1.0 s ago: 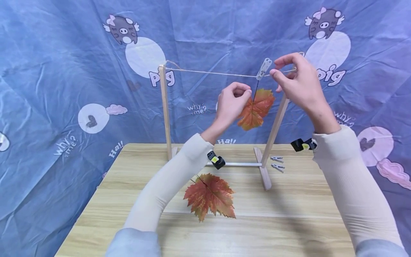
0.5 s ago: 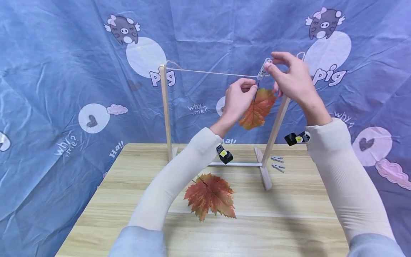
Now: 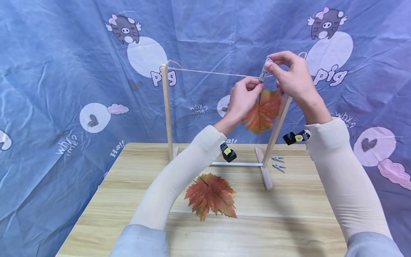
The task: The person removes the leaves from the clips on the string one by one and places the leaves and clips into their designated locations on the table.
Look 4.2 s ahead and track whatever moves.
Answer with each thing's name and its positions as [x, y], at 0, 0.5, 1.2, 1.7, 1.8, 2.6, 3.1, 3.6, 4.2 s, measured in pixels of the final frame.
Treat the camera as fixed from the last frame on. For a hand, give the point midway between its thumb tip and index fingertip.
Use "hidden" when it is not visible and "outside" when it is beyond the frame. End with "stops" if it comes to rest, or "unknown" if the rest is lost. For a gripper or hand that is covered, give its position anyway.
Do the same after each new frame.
orange maple leaf: [262, 111] [260, 109] [260, 108] [259, 109] [258, 109] [243, 118] [233, 122] [225, 129] [217, 139]
gray plastic clothes clip: [265, 69] [266, 69] [266, 65] [267, 62] [268, 62] [274, 66] [272, 74] [274, 87] [277, 107]
left hand: [268, 82] [268, 82] [266, 78] [267, 78] [266, 78] [250, 88] [236, 91] [224, 100] [211, 112]
right hand: [271, 59] [272, 59] [274, 55] [276, 51] [277, 51] [283, 58] [282, 68] [283, 80] [287, 103]

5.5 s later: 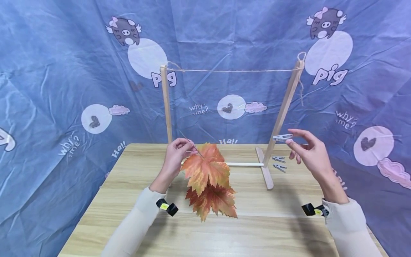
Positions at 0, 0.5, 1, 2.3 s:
orange maple leaf: [206, 168] [206, 179] [206, 187] [205, 198]
gray plastic clothes clip: [283, 138] [286, 146] [286, 157] [281, 176]
left hand: [195, 144] [193, 157] [191, 167] [192, 184]
right hand: [292, 136] [295, 148] [296, 158] [289, 179]

